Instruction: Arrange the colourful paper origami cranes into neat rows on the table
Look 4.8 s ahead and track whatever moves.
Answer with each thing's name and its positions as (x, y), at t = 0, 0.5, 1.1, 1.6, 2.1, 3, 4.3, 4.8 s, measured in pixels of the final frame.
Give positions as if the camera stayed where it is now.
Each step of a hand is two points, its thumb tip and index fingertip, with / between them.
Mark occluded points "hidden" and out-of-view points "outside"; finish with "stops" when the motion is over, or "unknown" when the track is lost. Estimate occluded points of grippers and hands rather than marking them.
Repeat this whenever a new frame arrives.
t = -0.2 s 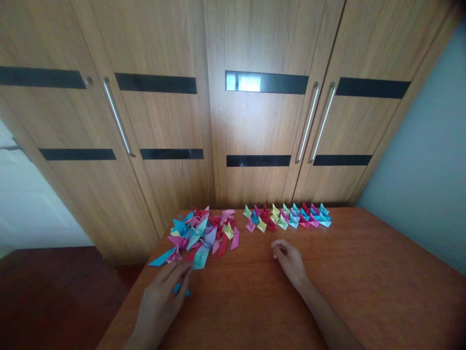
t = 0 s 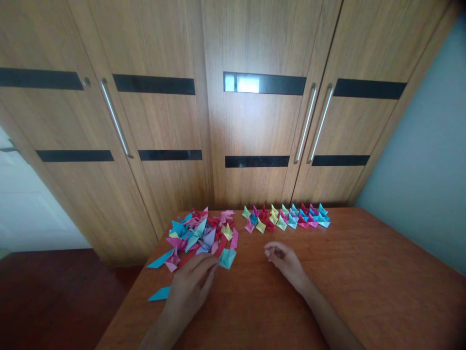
mint green origami piece: (227, 258) (260, 256) (325, 217) (333, 221) stops
pink origami piece: (173, 261) (173, 261) (173, 261) (173, 261) (173, 261) (173, 261) (173, 261) (192, 259)
left hand: (213, 268)/(220, 262) (250, 257)/(259, 257) (249, 258)/(254, 260) (249, 259)/(255, 262) (248, 260)/(254, 261) (237, 256)/(243, 254) (171, 268)/(173, 265) (182, 265)/(187, 259)
right hand: (268, 251)/(266, 251) (268, 258)/(265, 253) (333, 220)/(335, 223) (337, 227)/(342, 229) (336, 226)/(341, 228) (288, 241)/(286, 246) (272, 247)/(273, 255) (275, 243)/(276, 253)

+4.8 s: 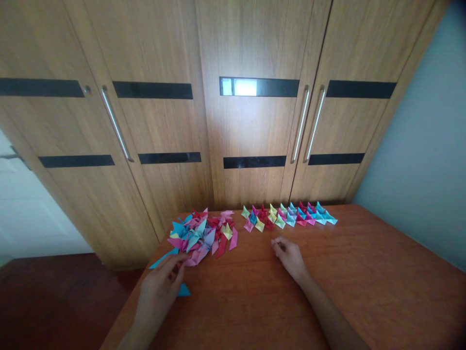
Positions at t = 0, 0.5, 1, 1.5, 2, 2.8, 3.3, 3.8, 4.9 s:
pink origami piece: (193, 258) (258, 255) (259, 258) (309, 215) (337, 226) (331, 225) stops
left hand: (184, 264)/(188, 258) (247, 257)/(254, 257) (248, 258)/(253, 254) (250, 256)/(253, 256) (249, 252)/(251, 252) (250, 253)/(252, 255) (245, 253)/(249, 254) (223, 234)/(227, 232) (212, 218)/(212, 219)
right hand: (273, 241)/(274, 250) (269, 259)/(267, 255) (266, 262)/(266, 260) (318, 222)/(317, 223) (339, 231)/(344, 233) (336, 227)/(343, 228) (277, 239)/(275, 242) stops

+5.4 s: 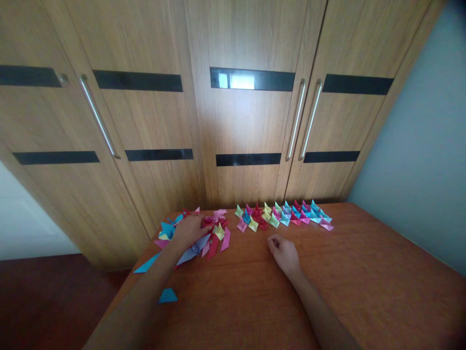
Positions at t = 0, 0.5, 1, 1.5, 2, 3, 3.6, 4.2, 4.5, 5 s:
red origami piece: (208, 223) (210, 224) (238, 248) (247, 264) (305, 220) (315, 224) stops
lavender origami crane: (196, 248) (196, 248) (196, 248) (196, 248) (196, 248) (196, 248) (196, 248) (196, 248) (180, 246) (177, 245)
left hand: (210, 226)/(206, 223) (207, 226)/(206, 228) (228, 251)/(234, 248) (238, 265)/(242, 259) (237, 262)/(242, 261) (236, 265)/(243, 264) (236, 265)/(243, 264) (224, 251)/(229, 250) (205, 244)/(209, 234) (209, 241)/(211, 234)
right hand: (271, 239)/(269, 245) (271, 239)/(269, 245) (260, 254)/(257, 250) (254, 264)/(252, 265) (311, 226)/(312, 226) (319, 230)/(322, 228) (281, 236)/(282, 244) (264, 241)/(267, 249) stops

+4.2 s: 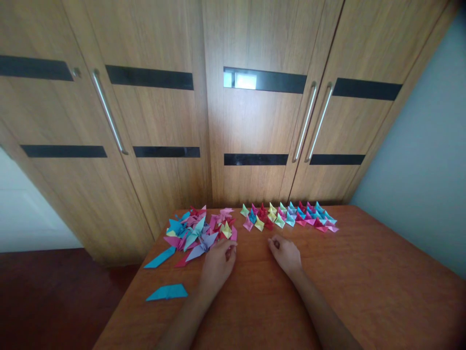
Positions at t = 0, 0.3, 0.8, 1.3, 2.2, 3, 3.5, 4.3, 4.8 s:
red origami piece: hidden hidden hidden (217, 232) (251, 255) (317, 226) (312, 227) stops
lavender origami crane: (203, 245) (189, 242) (187, 241) (188, 240) (198, 238) stops
left hand: (233, 249)/(238, 248) (214, 241)/(217, 231) (218, 238)/(219, 231) (216, 235)/(217, 236) (242, 256)/(247, 254) (243, 259)/(248, 255) (243, 260)/(249, 258) (244, 262)/(250, 259) (230, 239)/(235, 236)
right hand: (271, 240)/(273, 248) (271, 239)/(274, 248) (272, 239)/(274, 247) (272, 238)/(274, 247) (258, 255)/(257, 259) (321, 233)/(322, 233) (315, 233)/(318, 234) (305, 225)/(311, 228) (269, 241)/(270, 249)

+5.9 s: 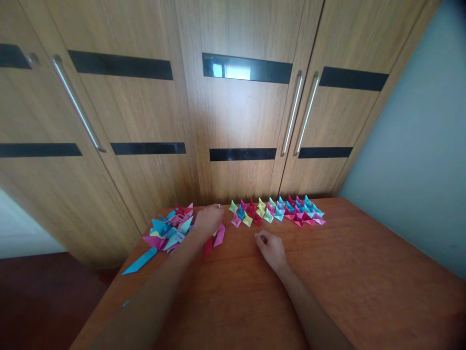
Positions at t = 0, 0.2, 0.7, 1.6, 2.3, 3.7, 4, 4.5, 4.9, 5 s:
red origami piece: (219, 218) (219, 218) (225, 248) (256, 236) (290, 224) stops
yellow origami piece: (212, 230) (212, 230) (212, 230) (212, 230) (212, 230) (212, 230) (215, 232) (216, 234) (225, 226) (245, 226)
left hand: (221, 215)/(222, 218) (217, 216)/(220, 216) (216, 252)/(220, 253) (220, 259)/(226, 260) (222, 266)/(229, 268) (217, 237)/(219, 234) (215, 236)/(217, 239) (217, 237)/(219, 239) (225, 235)/(228, 233) (242, 237)/(246, 236)
right hand: (257, 234)/(259, 244) (256, 235)/(259, 245) (251, 243)/(252, 252) (263, 237)/(262, 240) (293, 228)/(295, 229) (260, 240)/(261, 245) (260, 240)/(260, 245) (260, 241)/(261, 245) (264, 239)/(264, 244) (272, 238)/(273, 244)

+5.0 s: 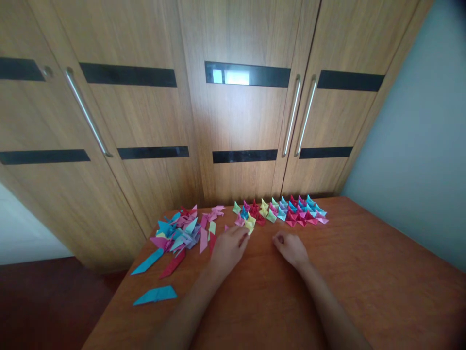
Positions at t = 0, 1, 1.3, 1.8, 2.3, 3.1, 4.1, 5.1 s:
yellow origami piece: (249, 226) hidden hidden (281, 223) stops
light pink origami piece: hidden hidden hidden hidden hidden hidden (213, 213) (259, 255)
light pink origami crane: (217, 210) (217, 210) (217, 210) (217, 210) (217, 211) (213, 228) (207, 231) (207, 231)
left hand: (246, 237)/(251, 235) (286, 226)/(286, 228) (286, 229)/(287, 228) (218, 225)/(221, 220) (219, 213)/(215, 213) (209, 220)/(209, 222) (212, 215)/(214, 217) (254, 254)/(254, 252)
right hand: (276, 238)/(276, 244) (292, 240)/(292, 244) (292, 240)/(293, 245) (272, 246)/(273, 252) (272, 245)/(273, 252) (272, 246)/(274, 252) (273, 246)/(273, 251) (268, 242)/(267, 251)

